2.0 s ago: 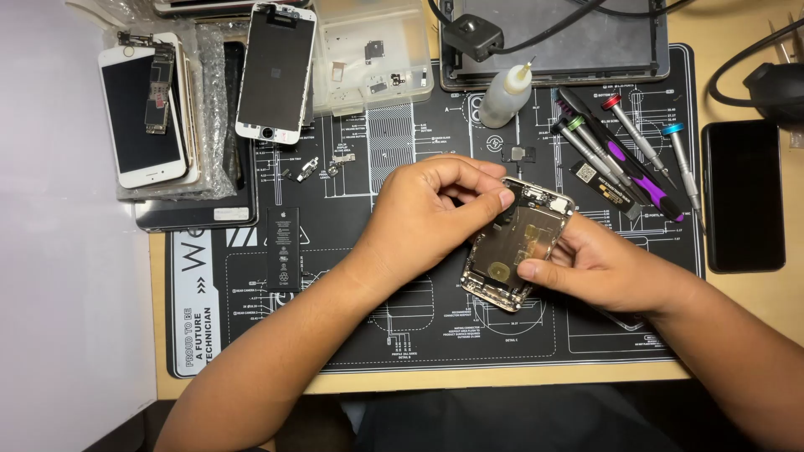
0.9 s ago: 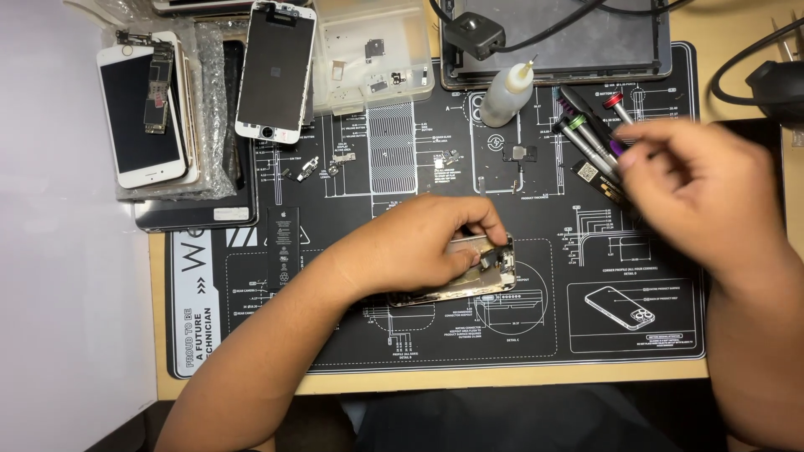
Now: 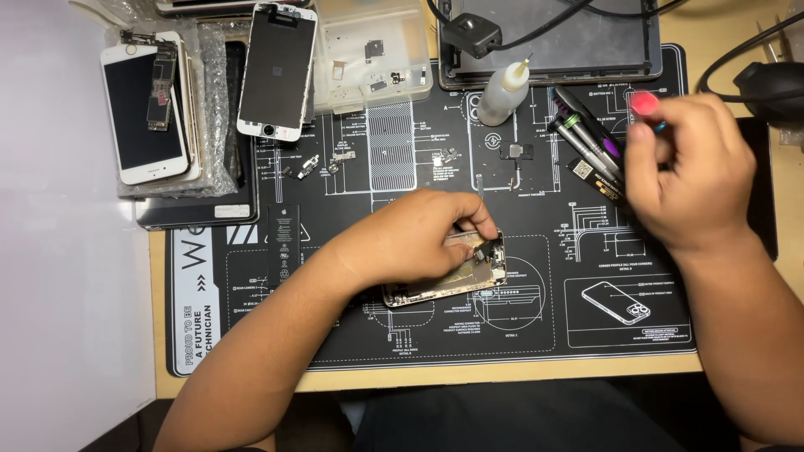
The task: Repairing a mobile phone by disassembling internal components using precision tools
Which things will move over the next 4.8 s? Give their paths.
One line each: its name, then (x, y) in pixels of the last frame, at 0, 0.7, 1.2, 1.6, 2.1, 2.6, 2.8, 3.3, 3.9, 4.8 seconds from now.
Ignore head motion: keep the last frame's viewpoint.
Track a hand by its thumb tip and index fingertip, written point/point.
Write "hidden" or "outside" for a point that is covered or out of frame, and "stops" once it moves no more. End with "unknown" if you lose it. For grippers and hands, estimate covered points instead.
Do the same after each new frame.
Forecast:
red-capped precision screwdriver: (653, 126) (575, 237) (557, 241) (558, 244) (546, 246) (555, 223) (554, 216) (557, 204) (544, 203) (540, 186)
left hand: (464, 248)/(491, 239) (471, 247)/(491, 228) (470, 249)/(492, 232) (468, 249)/(490, 232) (467, 248)/(483, 230) (466, 248)/(491, 229) (466, 248)/(489, 231) (466, 248)/(490, 231) (472, 241)/(491, 236) (481, 247)/(490, 239)
right hand: (647, 123)/(646, 106) (549, 245)/(635, 225) (534, 249)/(604, 233) (528, 255)/(607, 247) (534, 253)/(584, 240) (527, 235)/(604, 214) (545, 235)/(601, 203) (545, 224)/(603, 179) (533, 231)/(577, 172) (532, 215)/(569, 140)

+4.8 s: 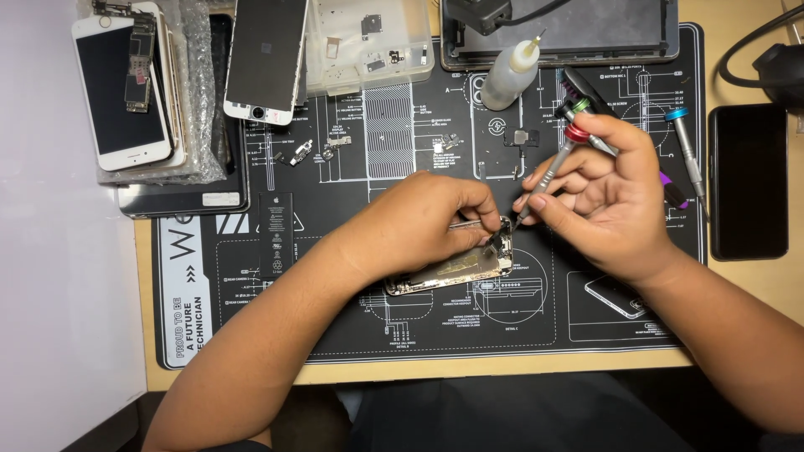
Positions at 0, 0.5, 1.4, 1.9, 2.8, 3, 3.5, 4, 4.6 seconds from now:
red-capped precision screwdriver: (549, 175) (554, 175) (550, 173) (577, 158) (640, 111) (645, 106) (658, 104) stops
black precision tweezers: (595, 100) (595, 100) (595, 100) (595, 100) (595, 100) (595, 100) (617, 117) (620, 119) (632, 123)
left hand: (484, 237)/(493, 229) (486, 237)/(493, 231) (490, 228)/(492, 241) (489, 234)/(489, 242) (504, 235)/(487, 242) (505, 235)/(489, 242) (503, 234)/(488, 243) (506, 250)/(491, 244) (491, 275)/(494, 241)
right hand: (538, 205)/(581, 125) (539, 209)/(582, 131) (539, 206)/(578, 121) (567, 194)/(627, 93) (656, 128)/(655, 121) (659, 129)/(644, 117) (633, 142)/(637, 121) (643, 150)/(642, 121) (641, 144)/(645, 125)

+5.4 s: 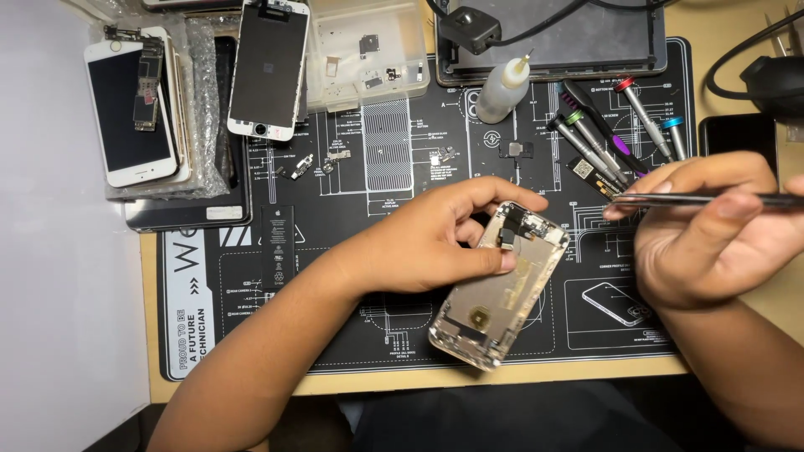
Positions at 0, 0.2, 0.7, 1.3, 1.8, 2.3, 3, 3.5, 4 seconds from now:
opened phone housing: (499, 285) (514, 300) (510, 314) (505, 313) stops
black precision tweezers: (710, 201) (701, 230) (669, 265) (647, 279) (650, 280) (644, 280) (638, 289) stops
left hand: (515, 263)/(543, 211) (524, 269)/(554, 213) (522, 288)/(558, 230) (518, 284)/(556, 227) stops
right hand: (742, 196)/(777, 165) (721, 241)/(765, 219) (616, 251)/(678, 251) (595, 268)/(636, 263) (597, 269)/(638, 268) (591, 269)/(635, 271) (586, 283)/(628, 277) (585, 276)/(627, 274) (584, 281)/(617, 276)

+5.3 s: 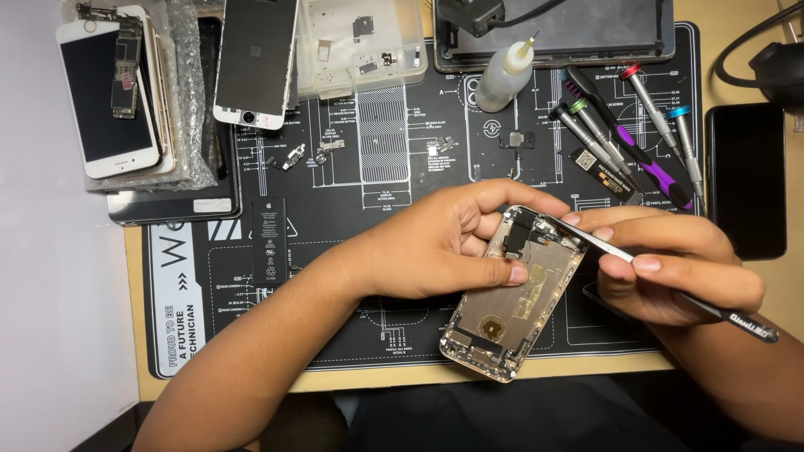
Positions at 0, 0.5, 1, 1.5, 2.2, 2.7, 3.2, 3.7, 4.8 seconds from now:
opened phone housing: (514, 294) (515, 283) (515, 280) (515, 285) (515, 286) (515, 287) (514, 285) (516, 278) (511, 294)
black precision tweezers: (660, 279) (672, 242) (670, 230) (669, 249) (662, 248) (667, 251) (658, 251) (666, 231) (652, 247)
left hand: (529, 274)/(566, 217) (524, 268)/(562, 205) (523, 265)/(559, 202) (525, 268)/(560, 205) (525, 268)/(560, 205) (525, 270)/(563, 206) (523, 267)/(558, 206) (525, 264)/(554, 197) (520, 264)/(551, 199)
right hand: (604, 265)/(652, 264) (622, 228)/(674, 226) (621, 220)/(667, 215) (620, 223)/(674, 234) (616, 238)/(662, 234) (603, 227)/(657, 235) (612, 239)/(654, 235) (613, 215)/(657, 216) (602, 234)/(650, 230)

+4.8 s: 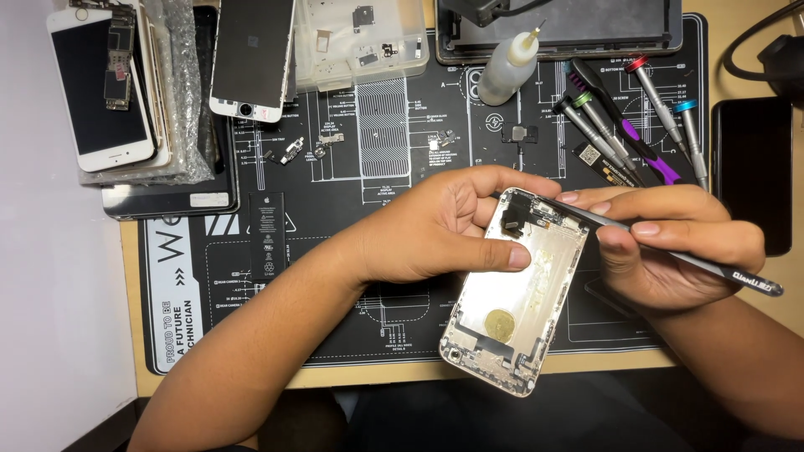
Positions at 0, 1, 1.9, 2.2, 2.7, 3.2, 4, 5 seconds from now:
opened phone housing: (514, 291) (515, 288) (509, 292) (505, 295) (509, 291) (503, 289) (484, 264) (466, 246)
black precision tweezers: (660, 245) (656, 239) (652, 242) (645, 251) (653, 238) (640, 255) (595, 269) (628, 244)
left hand: (523, 261)/(556, 195) (523, 260)/(557, 193) (517, 261)/(558, 196) (516, 261)/(554, 197) (519, 263)/(557, 199) (513, 256)/(550, 192) (531, 218)/(543, 198) (512, 209)/(517, 179)
right hand: (608, 231)/(658, 227) (602, 228)/(654, 221) (595, 236)/(636, 223) (595, 243)/(637, 234) (601, 231)/(650, 221) (580, 241)/(606, 231) (552, 262)/(578, 253) (590, 244)/(606, 229)

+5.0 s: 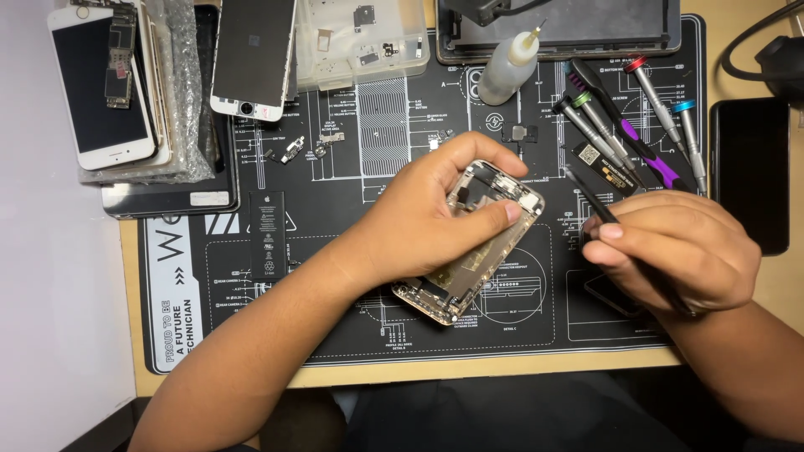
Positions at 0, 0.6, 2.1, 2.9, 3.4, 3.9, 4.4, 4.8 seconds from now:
opened phone housing: (469, 244) (429, 222) (496, 241) (474, 237) (439, 238) stops
black precision tweezers: (629, 242) (543, 263) (582, 215) (579, 220) (559, 248) (552, 225) (461, 195) hidden
left hand: (515, 207)/(519, 177) (473, 180)/(478, 150) (486, 220)/(507, 160) (479, 274)/(509, 171) (435, 276)/(490, 192) (556, 235)/(565, 210) (460, 217)/(503, 184) (457, 230)/(474, 216)
right hand: (592, 243)/(607, 228) (523, 264)/(497, 251) (528, 239)/(577, 217) (526, 234)/(575, 229) (534, 252)/(521, 243) (536, 248)/(553, 232) (666, 109)/(673, 84) (648, 107)/(655, 81)

